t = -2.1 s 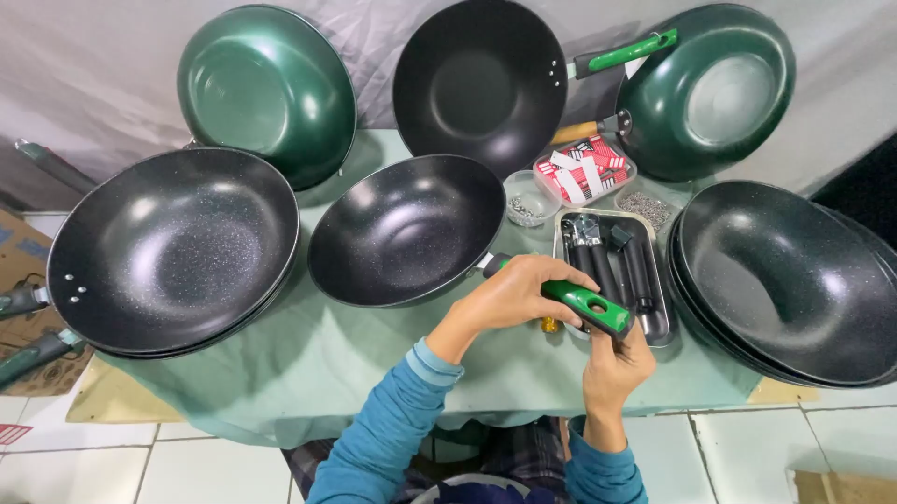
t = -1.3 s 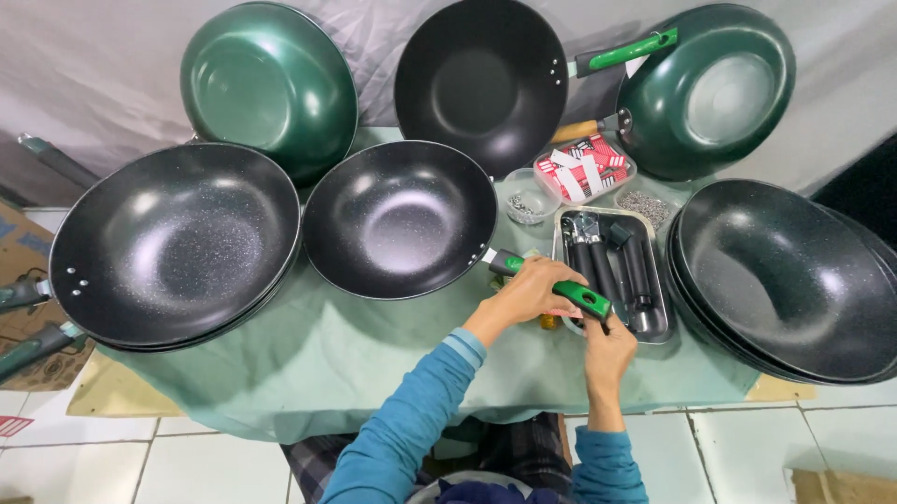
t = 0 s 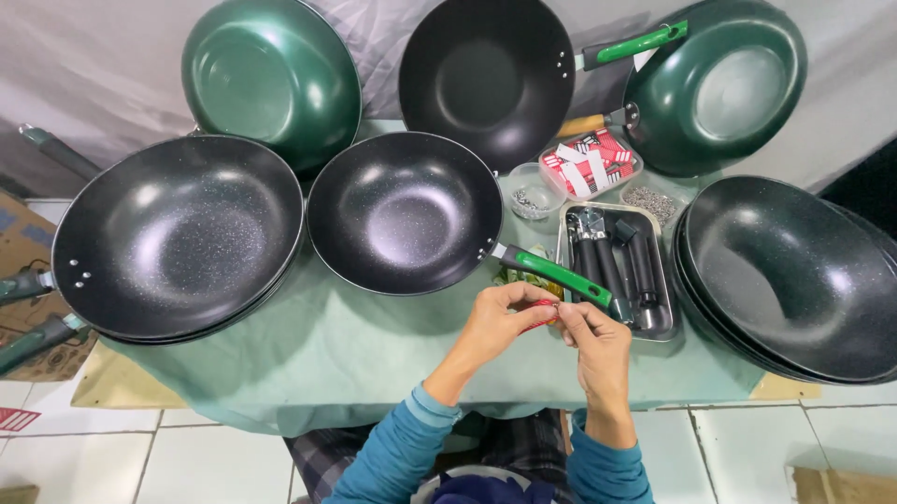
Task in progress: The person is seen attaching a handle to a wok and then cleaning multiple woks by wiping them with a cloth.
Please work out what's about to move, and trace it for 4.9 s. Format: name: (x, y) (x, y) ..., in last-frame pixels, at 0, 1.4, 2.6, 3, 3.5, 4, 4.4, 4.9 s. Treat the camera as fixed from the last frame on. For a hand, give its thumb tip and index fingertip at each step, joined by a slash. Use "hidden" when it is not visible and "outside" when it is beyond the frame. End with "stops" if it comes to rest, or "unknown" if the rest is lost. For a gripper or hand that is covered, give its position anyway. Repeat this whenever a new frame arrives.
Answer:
red and white tag on ball chain: (544, 312) (550, 308) (578, 305) (586, 296) (566, 293) (560, 292) (567, 297) (567, 299)
left hand: (555, 314)/(555, 300) (553, 312)/(550, 309) (579, 289)/(575, 286) (595, 275)/(587, 276) (577, 258)/(560, 263) (568, 256)/(565, 254) (571, 270)/(571, 267) (569, 278)/(569, 272)
right hand: (565, 306)/(555, 312) (589, 315)/(614, 312) (598, 311)/(605, 304) (601, 303)/(619, 271) (591, 312)/(625, 262) (587, 305)/(602, 260) (593, 307)/(599, 267) (587, 285)/(589, 267)

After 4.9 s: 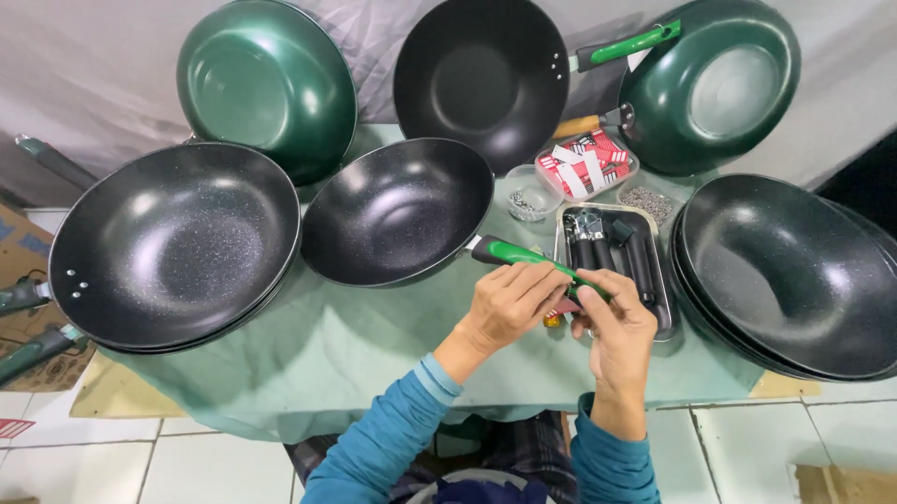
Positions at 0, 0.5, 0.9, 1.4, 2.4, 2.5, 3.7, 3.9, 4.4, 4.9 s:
red and white tag on ball chain: (563, 304) (564, 304) (575, 310) (573, 309) (557, 251) (556, 256) (540, 256) (546, 264) (555, 257) (555, 262)
left hand: (564, 283)/(564, 277) (563, 286)/(567, 283) (581, 296)/(586, 294) (577, 285)/(581, 279) (564, 209)/(556, 160) (563, 208)/(556, 160) (556, 225)/(530, 167) (552, 224)/(532, 161) (544, 217)/(554, 153) (552, 229)/(558, 159)
right hand: (583, 290)/(585, 271) (585, 287)/(583, 284) (594, 285)/(586, 287) (598, 283)/(591, 287) (582, 196)/(580, 195) (579, 198)/(579, 194) (571, 218)/(575, 205) (571, 218)/(579, 208) (570, 220)/(576, 213) (570, 223)/(577, 218)

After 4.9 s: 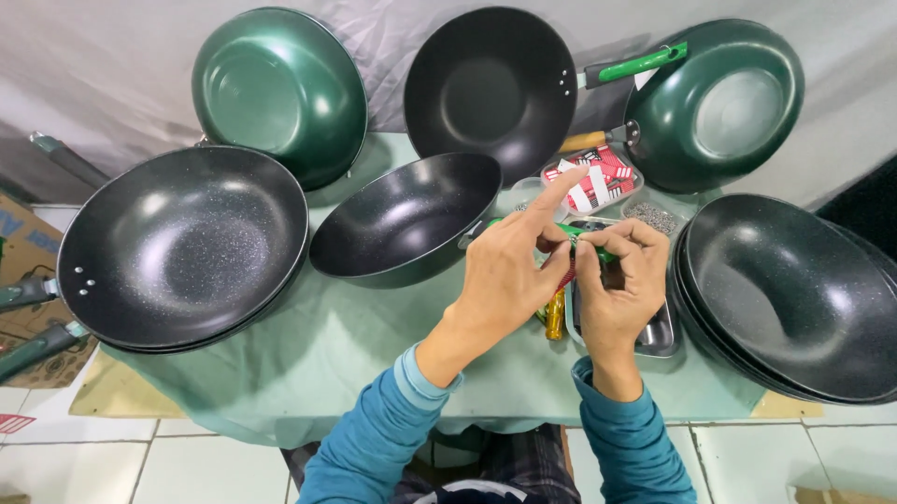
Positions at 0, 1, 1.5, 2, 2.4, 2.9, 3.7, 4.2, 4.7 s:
left hand: (564, 243)/(574, 174) (564, 245)/(571, 233) (569, 245)/(565, 215) (568, 251)/(558, 207) (566, 253)/(561, 198) (563, 252)/(556, 196) (567, 252)/(561, 196) (569, 247)/(559, 193) (488, 238)/(485, 219)
right hand: (581, 237)/(589, 233) (585, 239)/(593, 235) (585, 239)/(593, 236) (583, 241)/(590, 239) (585, 241)/(592, 236) (580, 241)/(585, 237) (584, 243)/(586, 239) (590, 245)/(593, 242) (613, 253)/(619, 238)

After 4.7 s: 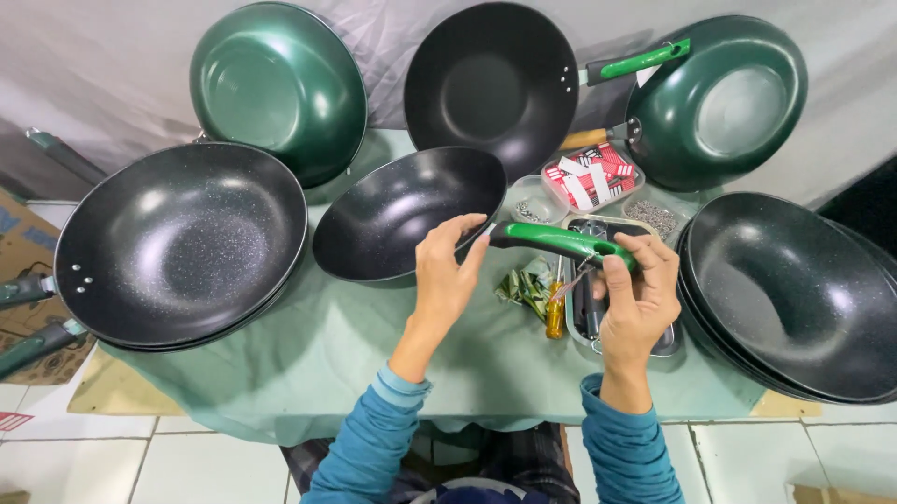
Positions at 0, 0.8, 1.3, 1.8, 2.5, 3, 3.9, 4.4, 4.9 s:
green wok with black interior and green-black handle: (409, 216) (427, 230) (487, 282) (475, 238) (476, 235) (490, 240) (488, 263) (486, 267) (520, 243)
red and white tag on ball chain: (566, 288) (604, 256) (639, 195) (447, 74) (462, 82) (453, 76) (333, 153) (339, 150) (341, 141)
green patterned cloth: (526, 287) (526, 287) (526, 287) (526, 287) (549, 276) (643, 256) (429, 173) (436, 191) (349, 153)
yellow-handled screwdriver: (555, 311) (555, 311) (555, 311) (555, 311) (538, 317) (529, 342) stops
left hand: (487, 238)/(483, 218) (471, 268)/(462, 269) (486, 257)/(484, 260) (432, 210)/(435, 216) (431, 207)/(433, 212) (435, 205)/(437, 205) (413, 250)/(418, 246) (431, 203)/(430, 196) (440, 211)/(445, 227)
right hand: (613, 254)/(619, 238) (678, 275)/(696, 240) (614, 245)/(623, 223) (547, 268)/(550, 249) (565, 252)/(567, 249) (654, 232)/(674, 220) (459, 148)/(460, 149) (497, 145)/(494, 117) (379, 142)/(390, 122)

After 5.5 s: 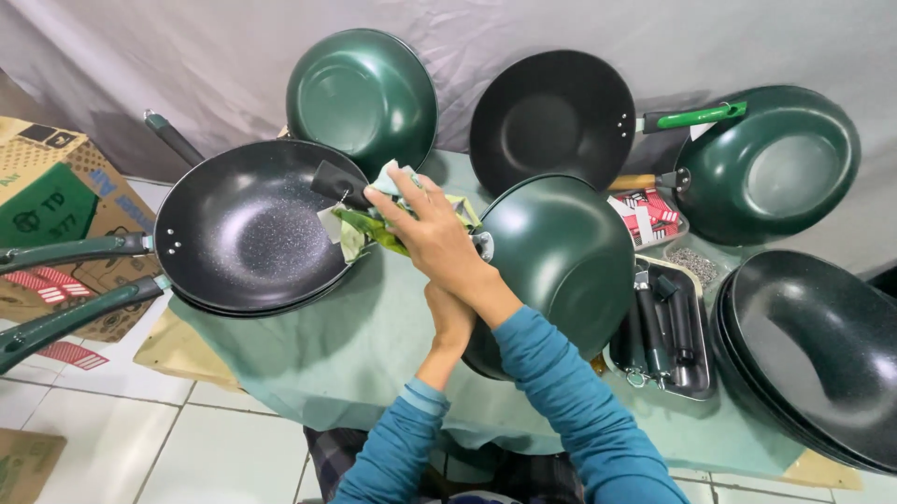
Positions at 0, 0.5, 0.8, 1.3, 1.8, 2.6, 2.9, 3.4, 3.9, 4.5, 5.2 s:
green wok with black interior and green-black handle: (549, 273) (539, 276) (532, 278) (525, 275) (522, 264) (532, 272) stops
red and white tag on ball chain: (350, 241) (338, 245) (335, 257) (221, 248) (241, 287) (259, 289) (263, 288) (259, 298) stops
green patterned cloth: (376, 221) (389, 244) (392, 247) (394, 263) (375, 275) (383, 282) (407, 280) (417, 282) (419, 286) (420, 288) (411, 286)
left hand: (471, 265)/(478, 279) (444, 279)/(462, 283) (395, 274)/(378, 235) (258, 222)/(294, 234) (279, 248)/(313, 269) (290, 250)/(323, 273) (295, 249)/(323, 280) (295, 257)/(319, 291) stops
right hand: (383, 221)/(368, 193) (405, 256)/(388, 211) (402, 262)/(380, 221) (392, 279)/(370, 242) (367, 288)/(356, 251) (361, 299)/(353, 257) (390, 285)/(388, 250) (405, 268)/(400, 251) (410, 275)/(404, 253) (409, 286)/(405, 257) (376, 299)/(380, 261)

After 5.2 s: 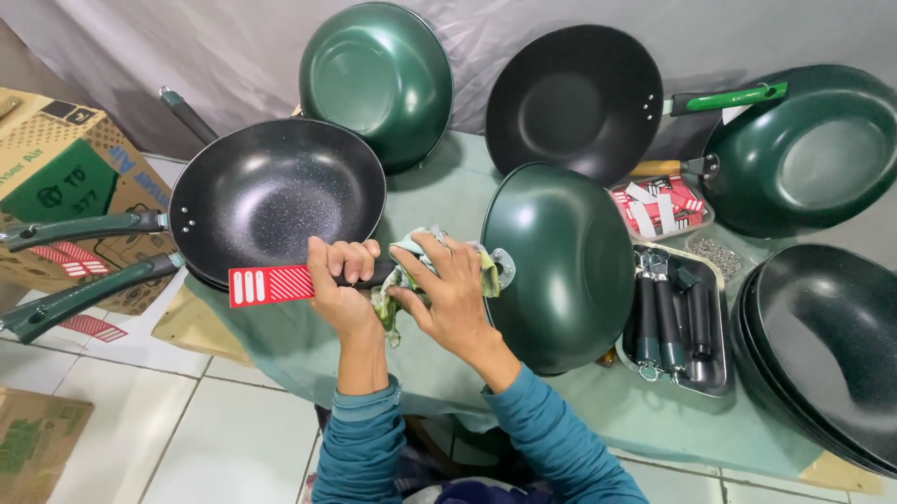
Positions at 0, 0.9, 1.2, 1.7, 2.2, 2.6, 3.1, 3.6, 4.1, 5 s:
green wok with black interior and green-black handle: (556, 267) (557, 263) (554, 270) (546, 280) (517, 281) (544, 257) (549, 252) (560, 263) (559, 268) (541, 259)
red and white tag on ball chain: (272, 284) (296, 293) (371, 264) (356, 285) (330, 270) (347, 239) (356, 228) (348, 220) (360, 215) (314, 271)
green patterned cloth: (425, 276) (430, 270) (418, 257) (420, 263) (562, 296) (595, 327) (611, 233) (515, 215) (570, 193) (528, 238)
left hand: (310, 244)/(334, 279) (303, 261)/(314, 227) (462, 303)/(470, 285) (468, 281)/(467, 257) (429, 272)/(436, 268) (441, 239)/(459, 256) (451, 229)/(462, 249) (457, 244)/(463, 265) (454, 244)/(409, 233) (460, 194)/(458, 221)
right hand: (388, 287)/(393, 249) (406, 276)/(406, 242) (399, 263)/(405, 227) (413, 261)/(402, 232) (575, 296)/(586, 267) (604, 335)/(630, 307) (631, 206)/(655, 179) (499, 185)/(507, 169) (570, 160)/(584, 163) (530, 207)/(536, 187)

